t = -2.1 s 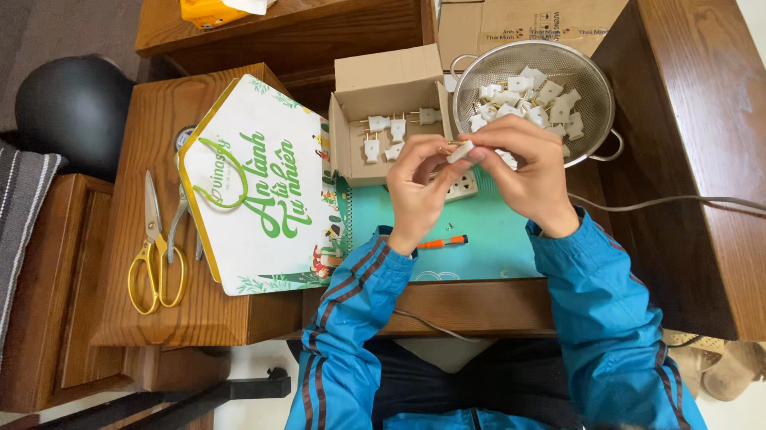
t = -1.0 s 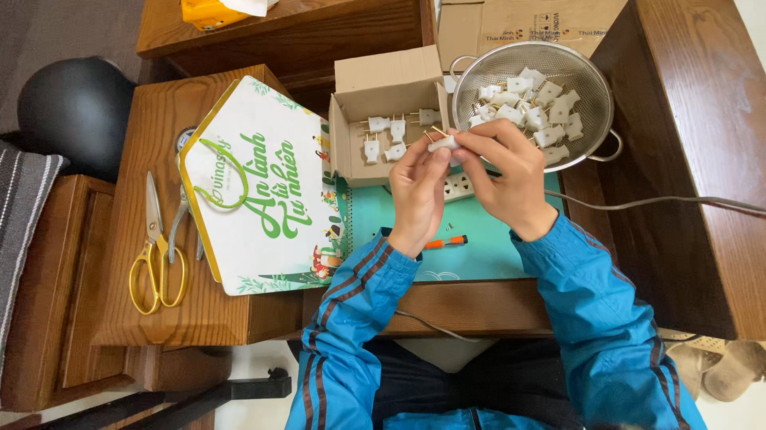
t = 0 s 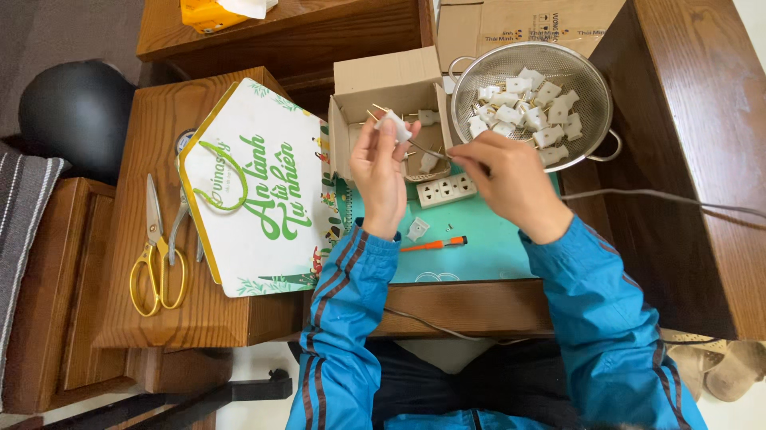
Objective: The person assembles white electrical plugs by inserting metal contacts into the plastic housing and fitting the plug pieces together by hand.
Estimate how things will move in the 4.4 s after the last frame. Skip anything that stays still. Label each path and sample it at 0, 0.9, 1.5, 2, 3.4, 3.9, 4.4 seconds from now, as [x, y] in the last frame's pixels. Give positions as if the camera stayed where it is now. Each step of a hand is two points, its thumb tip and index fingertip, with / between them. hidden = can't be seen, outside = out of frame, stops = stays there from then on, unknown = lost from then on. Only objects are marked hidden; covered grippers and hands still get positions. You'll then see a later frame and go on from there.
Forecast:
white plug housing with brass prongs: [394, 125] [456, 151] [460, 158] [459, 159] [451, 160] [445, 151] [445, 153]
gray electrical cord: [610, 191] [632, 202] [633, 193] [632, 197] [629, 203] stops
left hand: [388, 127]/[387, 111] [459, 157]/[461, 140] [460, 157]/[464, 147] [462, 162]/[465, 147] [459, 165]/[465, 153] [447, 155]/[455, 145] [452, 160]/[456, 149]
right hand: [459, 156]/[450, 153] [472, 145]/[473, 132] [481, 138]/[476, 146] [482, 144]/[474, 152] [469, 154]/[459, 159] [461, 153]/[467, 148] [461, 152]/[460, 146]

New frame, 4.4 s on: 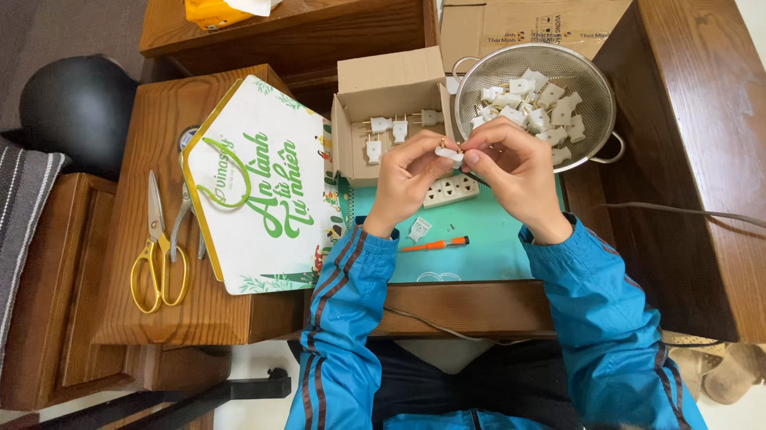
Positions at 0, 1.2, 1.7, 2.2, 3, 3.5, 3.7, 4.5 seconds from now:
white plug housing with brass prongs: [449, 153] [451, 136] [449, 135] [444, 140] [459, 153] [457, 159] [455, 163] [443, 146]
left hand: [456, 159]/[460, 149] [450, 147]/[447, 121] [447, 138]/[449, 121] [438, 137]/[438, 128] [460, 148]/[459, 126] [459, 160]/[460, 142] [454, 162]/[455, 147] [439, 145]/[440, 134]
right hand: [465, 151]/[464, 145] [456, 142]/[460, 134] [451, 145]/[444, 148] [447, 149]/[447, 141] [463, 146]/[463, 134] [463, 160]/[470, 144] [462, 162]/[469, 150] [446, 160]/[442, 151]

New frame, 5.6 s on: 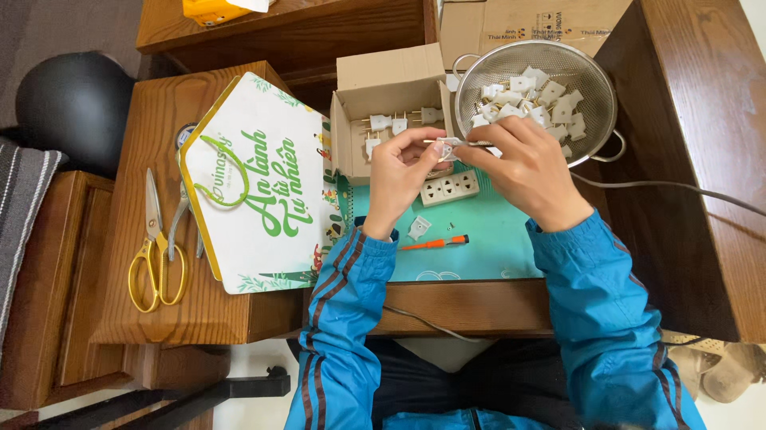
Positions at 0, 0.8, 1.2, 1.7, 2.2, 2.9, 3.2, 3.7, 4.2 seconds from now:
right hand: [480, 138]/[467, 153] [446, 155]/[446, 155] [446, 149]/[447, 150] [444, 150]/[448, 153] [444, 157]/[442, 155] [443, 148]/[439, 152] [443, 151]/[444, 152] [452, 163]/[459, 141] [454, 153]/[460, 137]

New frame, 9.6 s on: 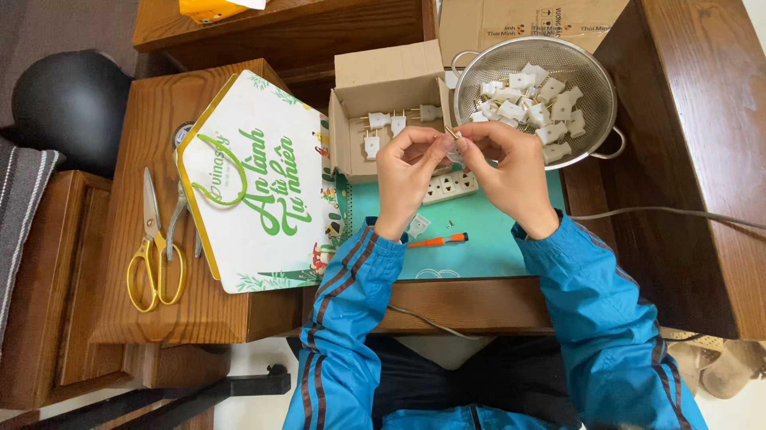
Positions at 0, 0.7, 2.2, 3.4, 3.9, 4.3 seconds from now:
white plug housing with brass prongs: [454, 148] [458, 151] [436, 146] stops
gray electrical cord: [626, 208] [629, 206] [616, 198] [620, 187] stops
left hand: [452, 139]/[447, 139] [456, 142]/[447, 144] [435, 133]/[436, 130] [438, 139]/[437, 125] stops
right hand: [462, 141]/[456, 132] [462, 140]/[458, 130] [441, 154]/[440, 141] [442, 153]/[446, 148] [446, 156]/[449, 158] [447, 152]/[455, 152]

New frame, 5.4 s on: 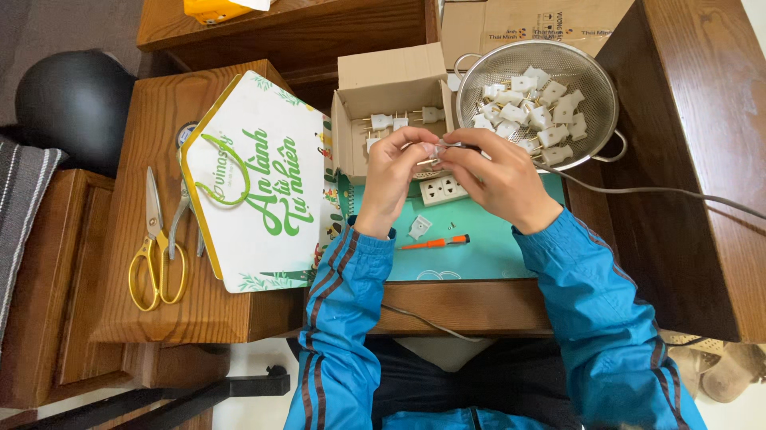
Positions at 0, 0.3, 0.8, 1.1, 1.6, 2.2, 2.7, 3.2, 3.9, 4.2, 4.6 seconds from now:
white plug housing with brass prongs: [434, 154] [442, 148] [452, 159] [453, 164] [452, 159] [451, 145] [472, 159] stops
gray electrical cord: [618, 191] [622, 194] [628, 200] [630, 202] [630, 202] [629, 199] [645, 195] stops
left hand: [432, 144]/[436, 136] [437, 141]/[446, 131] [459, 169]/[451, 145] [467, 176]/[455, 154] [465, 165]/[458, 149] [457, 152]/[451, 137] [467, 162]/[470, 151] [470, 165]/[469, 150] [480, 172]/[475, 154] [472, 164]/[467, 149] [475, 170]/[470, 155]
right hand: [450, 154]/[442, 155] [456, 149]/[449, 149] [469, 158]/[466, 155] [472, 163]/[466, 160] [466, 157]/[463, 152] [472, 143]/[467, 141] [485, 136]/[482, 141] [488, 143]/[479, 151] [486, 153]/[485, 159] [483, 147]/[480, 149] [490, 147]/[480, 158]

